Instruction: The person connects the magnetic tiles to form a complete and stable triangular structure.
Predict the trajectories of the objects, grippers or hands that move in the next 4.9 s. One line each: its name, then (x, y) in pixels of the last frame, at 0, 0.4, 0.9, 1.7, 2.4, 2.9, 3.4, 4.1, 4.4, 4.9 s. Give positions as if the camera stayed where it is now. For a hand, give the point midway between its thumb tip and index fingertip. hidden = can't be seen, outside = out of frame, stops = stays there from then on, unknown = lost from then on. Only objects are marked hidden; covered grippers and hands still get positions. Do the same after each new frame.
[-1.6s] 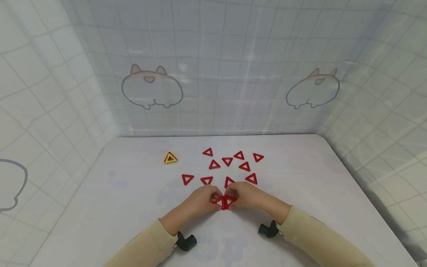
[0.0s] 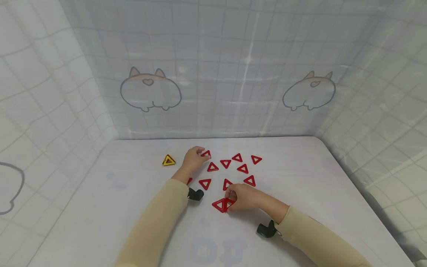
red and yellow triangular magnetic tile: (207, 154) (207, 154) (207, 154) (205, 154) (201, 163) (201, 176) (202, 195) (203, 203) (207, 205) (210, 205)
left hand: (201, 154) (202, 153) (202, 155) (201, 155) (199, 164) (198, 179) (200, 200) (200, 208) (202, 210) (205, 210)

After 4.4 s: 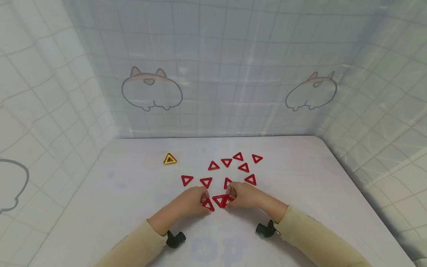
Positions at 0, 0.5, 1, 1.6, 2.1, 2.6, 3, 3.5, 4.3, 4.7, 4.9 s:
red and yellow triangular magnetic tile: (208, 205) (211, 205) (212, 203) (213, 200) (214, 197) (215, 198) (216, 200) (215, 198) (216, 198) hidden hidden
left hand: (203, 209) (206, 209) (206, 208) (206, 204) (209, 201) (211, 201) (212, 200) (212, 202) stops
right hand: (221, 204) (221, 205) (221, 205) (222, 203) (218, 200) (217, 200) (215, 200) (221, 189) (250, 159) stops

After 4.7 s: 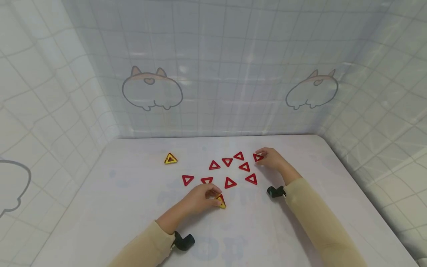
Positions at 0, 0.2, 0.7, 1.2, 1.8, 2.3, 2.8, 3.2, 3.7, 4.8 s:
red and yellow triangular magnetic tile: (258, 157) (257, 157) (257, 158) (259, 162) (252, 176) (244, 187) (235, 196) (232, 199) (229, 201) (224, 200)
right hand: (251, 159) (250, 159) (251, 160) (251, 164) (244, 179) (234, 190) (225, 200) (222, 202) (220, 205) (218, 202)

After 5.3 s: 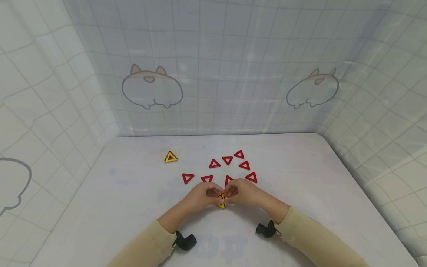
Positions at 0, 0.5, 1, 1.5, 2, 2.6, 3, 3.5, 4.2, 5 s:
red and yellow triangular magnetic tile: (222, 201) (220, 196) (207, 168) (203, 155) stops
red and yellow triangular magnetic tile: (214, 164) (214, 164) (214, 164) (214, 164) (214, 164) (214, 164) (214, 164) (215, 164) (214, 171) (217, 197)
red and yellow triangular magnetic tile: (245, 165) (245, 165) (245, 165) (245, 165) (245, 165) (245, 165) (246, 165) (246, 165) (244, 170) (233, 194)
left hand: (219, 199) (217, 193) (202, 164) (198, 151) (196, 149) (201, 157) (207, 163) (209, 164) (209, 172) (214, 199)
right hand: (219, 201) (226, 197) (238, 175) (242, 164) (241, 165) (241, 166) (242, 167) (242, 168) (240, 172) (229, 195)

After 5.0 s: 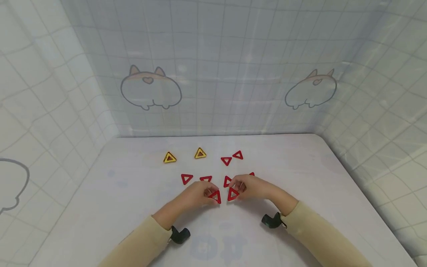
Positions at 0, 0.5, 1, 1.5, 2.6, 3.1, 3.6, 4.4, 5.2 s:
red and yellow triangular magnetic tile: (232, 194) (229, 199) (226, 202) stops
red and yellow triangular magnetic tile: (238, 155) (238, 155) (238, 155) (238, 155) (238, 155) (238, 155) (238, 155) (239, 157) (239, 176)
right hand: (228, 195) (223, 201) (222, 204) (222, 204) (233, 179) (235, 159) (234, 156) (235, 159) (236, 179)

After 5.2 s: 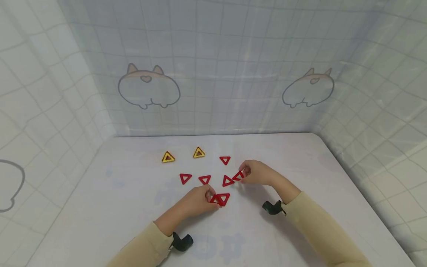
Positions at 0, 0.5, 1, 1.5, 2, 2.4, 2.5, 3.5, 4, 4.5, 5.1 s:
red and yellow triangular magnetic tile: (238, 176) (236, 195) (233, 200) (231, 199) (230, 198) (228, 196) (228, 196) (225, 195) (227, 196) (227, 200) (225, 202)
left hand: (211, 204) (211, 204) (211, 204) (211, 203) (212, 200) (213, 198) (213, 198) (214, 197) (218, 198) stops
right hand: (235, 179) (232, 197) (228, 203) (227, 203) (225, 202) (224, 199) (223, 199) (220, 194) (225, 172) (222, 161) (218, 162)

